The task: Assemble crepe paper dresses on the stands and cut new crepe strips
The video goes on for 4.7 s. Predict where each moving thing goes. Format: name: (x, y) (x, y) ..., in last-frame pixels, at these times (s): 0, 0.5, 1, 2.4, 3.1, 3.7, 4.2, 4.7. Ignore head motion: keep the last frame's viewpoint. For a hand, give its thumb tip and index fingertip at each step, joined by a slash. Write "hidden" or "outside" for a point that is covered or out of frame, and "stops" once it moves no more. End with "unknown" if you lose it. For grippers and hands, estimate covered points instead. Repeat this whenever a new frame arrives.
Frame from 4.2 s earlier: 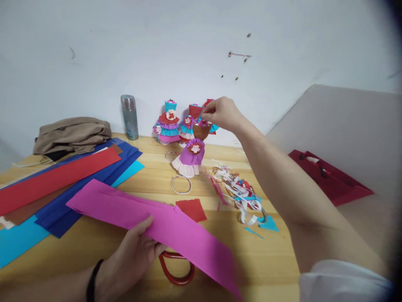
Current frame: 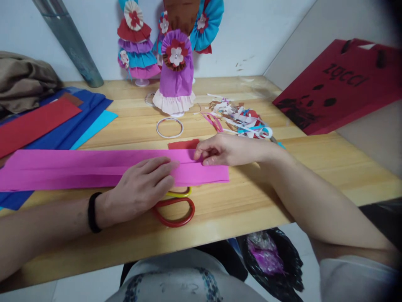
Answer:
pink crepe paper strip: (110, 169) (109, 168) (111, 168) (113, 167) (119, 165) (114, 166) (39, 161) (25, 141)
left hand: (168, 182)/(167, 186) (173, 183)/(170, 181) (166, 170)/(165, 174) (159, 164)/(152, 174) (163, 167)/(165, 155) (160, 168)/(150, 162) (99, 136)/(79, 136) (68, 104)/(55, 115)
right hand: (202, 165)/(202, 165) (201, 171)/(215, 171) (200, 172)/(210, 170) (197, 170)/(208, 169) (192, 164)/(183, 148) (188, 162)/(200, 159) (203, 122)/(193, 138) (185, 143)/(187, 158)

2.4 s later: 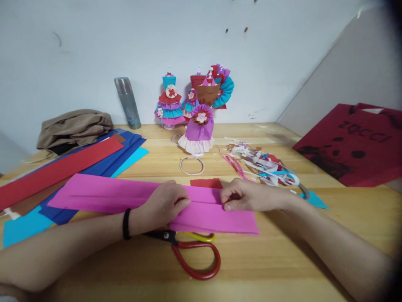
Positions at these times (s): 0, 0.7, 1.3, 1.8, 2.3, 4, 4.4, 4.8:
pink crepe paper strip: (144, 196) (147, 194) (145, 194) (100, 184) (87, 165) (92, 175) (94, 178) (85, 181)
red crepe paper strip: (60, 169) (60, 169) (60, 169) (60, 169) (60, 169) (31, 190) (24, 193) outside
brown crepe paper strip: (35, 200) (35, 200) (35, 200) hidden hidden (109, 146) stops
left hand: (184, 199)/(178, 208) (187, 202)/(189, 190) (184, 203)/(175, 196) (143, 169)/(129, 167) (121, 141)/(110, 147) (105, 157)/(103, 149) (118, 157)/(109, 160) (114, 158)/(108, 162)
right hand: (223, 211)/(234, 212) (216, 204)/(207, 186) (213, 201)/(225, 200) (228, 166)/(218, 179) (212, 183)/(211, 197) (209, 190)/(212, 204) stops

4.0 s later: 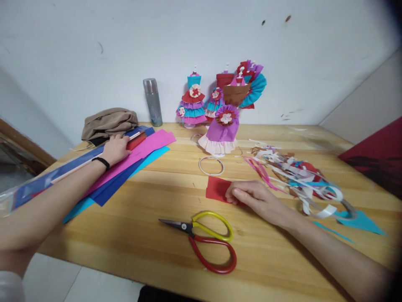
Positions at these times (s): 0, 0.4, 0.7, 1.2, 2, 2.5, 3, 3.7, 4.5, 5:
pink crepe paper strip: (121, 165) (123, 168) (116, 169) (115, 172) (148, 140) (143, 142) (131, 156) stops
light blue crepe paper strip: (143, 164) (143, 164) (143, 164) (143, 164) (118, 179) (117, 190) (166, 191) (219, 175) (208, 192) (209, 193)
red crepe paper strip: (85, 172) (83, 174) (43, 190) (39, 193) (63, 175) (75, 167) (122, 156) stops
dark blue crepe paper strip: (121, 180) (121, 180) (121, 180) (119, 180) (102, 183) (103, 178) (111, 176) (120, 173) stops
left hand: (132, 151)/(130, 143) (143, 152)/(135, 153) (139, 152)/(133, 155) (142, 160)/(142, 148) (133, 156)/(139, 150) (137, 153)/(137, 147) (198, 171)/(187, 176) (211, 170)/(210, 166) (198, 193)/(195, 195) (205, 195)/(206, 197)
right hand: (230, 190)/(231, 205) (231, 190)/(231, 205) (231, 191)/(231, 206) (230, 193)/(232, 206) (151, 160)/(151, 162) (164, 166)/(164, 166) (204, 185)/(204, 190) (255, 164)/(252, 165) (248, 210)/(252, 210) (249, 216)/(251, 211)

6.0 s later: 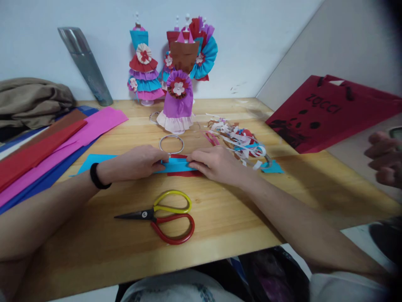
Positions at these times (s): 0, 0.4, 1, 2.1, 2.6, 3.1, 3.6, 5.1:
light blue crepe paper strip: (166, 166) (146, 175) (156, 173) (162, 171) (158, 175) stops
left hand: (162, 166)/(162, 170) (162, 156)/(170, 154) (160, 155)/(158, 160) (151, 183)/(146, 181) (154, 170)/(152, 173) (154, 169)/(153, 172) (160, 172)/(159, 171) (158, 171)/(146, 172)
right hand: (189, 164)/(186, 164) (190, 157)/(187, 158) (192, 154)/(188, 159) (192, 167)/(195, 169) (192, 170)/(196, 171) (193, 169)/(197, 170) (193, 166)/(199, 168) (193, 167)/(201, 171)

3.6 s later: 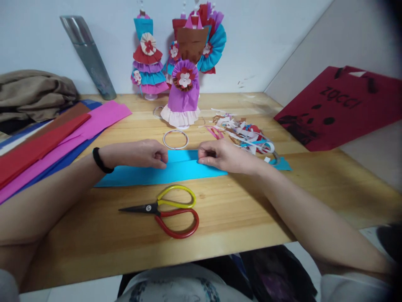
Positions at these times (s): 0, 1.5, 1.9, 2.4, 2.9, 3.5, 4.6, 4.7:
light blue crepe paper strip: (161, 172) (160, 170) (160, 171) (159, 171) (156, 172) stops
red and yellow handled scissors: (158, 209) (158, 209) (158, 209) (158, 209) (158, 209) hidden (226, 123) (228, 123)
left hand: (164, 166)/(163, 166) (162, 165)/(150, 166) stops

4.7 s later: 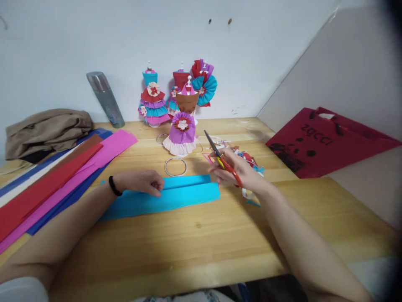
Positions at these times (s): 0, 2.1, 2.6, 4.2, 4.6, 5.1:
light blue crepe paper strip: (160, 199) (160, 198) (162, 201) (158, 189) stops
red and yellow handled scissors: (221, 159) (242, 181) (253, 193) (242, 192) stops
left hand: (161, 198)/(154, 194) (168, 192)/(159, 194) (185, 193)/(181, 193) (203, 228)/(215, 207) stops
right hand: (213, 173)/(211, 159) (242, 193)/(234, 178) (257, 198)/(246, 186) (245, 194)/(230, 182) (244, 193)/(229, 184) (243, 191)/(229, 184)

